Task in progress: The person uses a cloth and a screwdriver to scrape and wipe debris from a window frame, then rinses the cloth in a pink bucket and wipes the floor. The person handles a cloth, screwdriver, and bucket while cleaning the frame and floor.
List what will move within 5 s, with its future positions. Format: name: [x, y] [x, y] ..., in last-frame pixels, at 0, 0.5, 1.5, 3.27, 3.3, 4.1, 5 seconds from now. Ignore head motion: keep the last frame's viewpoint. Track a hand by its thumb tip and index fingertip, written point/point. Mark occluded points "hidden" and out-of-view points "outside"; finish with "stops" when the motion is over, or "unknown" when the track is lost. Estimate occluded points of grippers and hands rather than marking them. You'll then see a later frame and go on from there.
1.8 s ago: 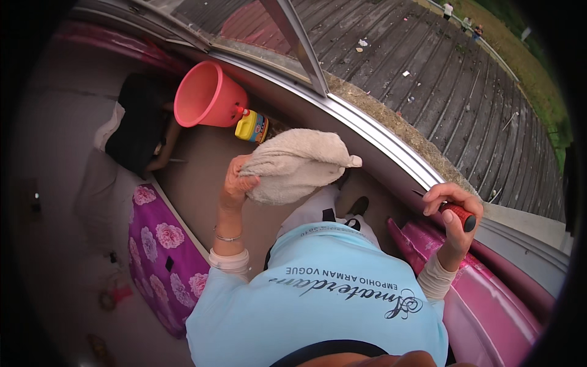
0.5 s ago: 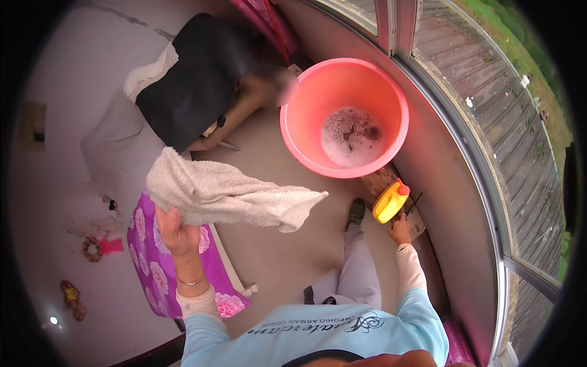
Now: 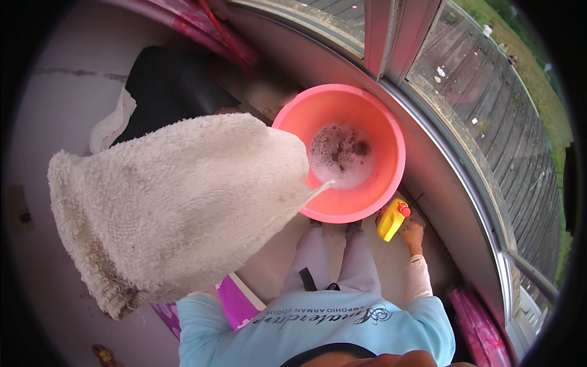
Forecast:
beige cloth: [174, 206] [327, 154] [322, 158] [325, 228] [324, 229] outside [304, 355]
pink plastic bucket: [341, 153] [341, 153] [341, 153] [349, 213] [349, 214] outside [302, 345]
yellow detergent bottle: [393, 220] [393, 220] [393, 220] [306, 321] [304, 324] outside [275, 333]
left hand: [141, 277]/[129, 214] [308, 175]/[311, 168] [316, 164]/[316, 156] [325, 201]/[331, 208] [327, 205]/[333, 211] outside [309, 358]/[311, 358]
right hand: [408, 224]/[409, 219] [356, 152]/[359, 154] [329, 163]/[332, 160] [299, 315]/[299, 315] [296, 320]/[296, 319] [257, 366]/[257, 364] [276, 332]/[275, 330]

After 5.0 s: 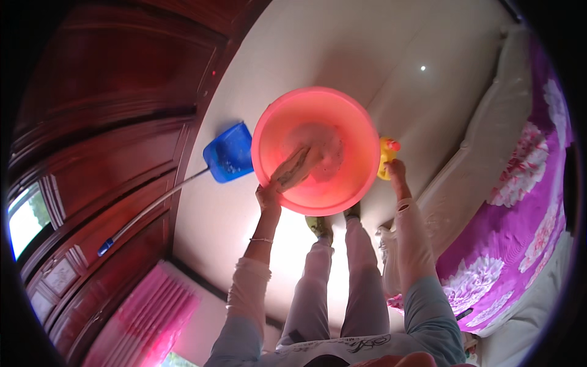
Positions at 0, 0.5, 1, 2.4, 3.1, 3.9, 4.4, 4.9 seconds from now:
beige cloth: [295, 167] [264, 176] [285, 187] [259, 196] [256, 208] [259, 356] [314, 359] [341, 348]
pink plastic bucket: [316, 151] [291, 174] [291, 164] stops
left hand: [279, 180]/[275, 172] [249, 200]/[233, 186] [273, 225]/[261, 204] [245, 225]/[261, 184] [285, 225]/[265, 206] [266, 365]/[268, 359] [324, 364]/[329, 359] [354, 346]/[359, 343]
right hand: [385, 161]/[387, 164] [385, 166]/[392, 166] [301, 175]/[297, 167] [236, 175]/[242, 176] [225, 203]/[243, 197] [241, 347]/[239, 348] [286, 357]/[287, 355] [318, 345]/[318, 344]

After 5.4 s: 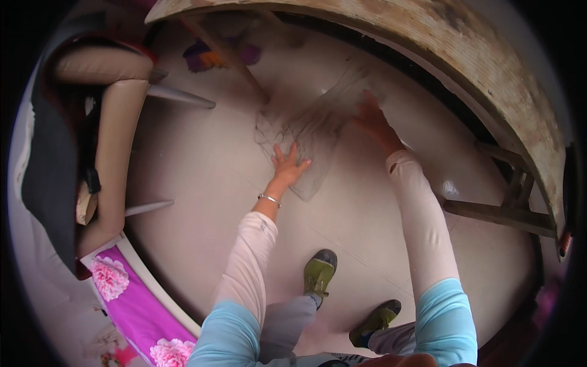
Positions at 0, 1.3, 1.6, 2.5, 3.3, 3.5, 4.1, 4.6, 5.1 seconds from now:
beige cloth: [307, 133] [319, 98] [408, 134] [341, 211] [382, 246] [411, 271] [400, 320] [378, 325] [475, 257]
left hand: [308, 164]/[289, 143] [364, 92]/[343, 74] [444, 162]/[447, 141] [337, 255]/[346, 226] [547, 262]/[560, 240] unknown
right hand: [344, 121]/[346, 107] [372, 221]/[380, 219] [381, 222]/[384, 219] [351, 234]/[356, 229] [365, 277]/[371, 272] [405, 282]/[409, 277] [396, 305]/[393, 310] [382, 324]/[378, 326] [470, 251]/[469, 253]

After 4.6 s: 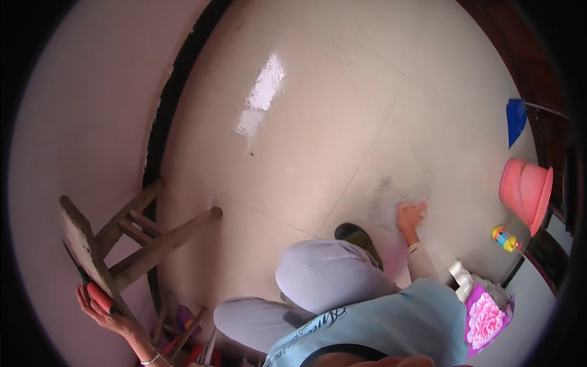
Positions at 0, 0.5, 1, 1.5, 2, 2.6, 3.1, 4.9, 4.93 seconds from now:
beige cloth: [400, 202] [288, 101] [441, 116] [274, 47] [373, 49] [234, 50] [195, 161] [313, 212] [318, 207]
left hand: [89, 302]/[77, 288] [89, 298]/[79, 287] [104, 295]/[89, 297] [100, 310]/[95, 306] [106, 317]/[104, 311] [111, 323]/[107, 315] [103, 308]/[99, 301] [98, 301]/[98, 295] [99, 302]/[98, 297]
right hand: [397, 201]/[404, 198] [275, 124]/[282, 116] [431, 101]/[438, 107] [263, 73]/[266, 62] [357, 39]/[368, 37] [217, 57]/[209, 45] [189, 167]/[190, 163] [317, 226]/[307, 229] [323, 222]/[313, 224]

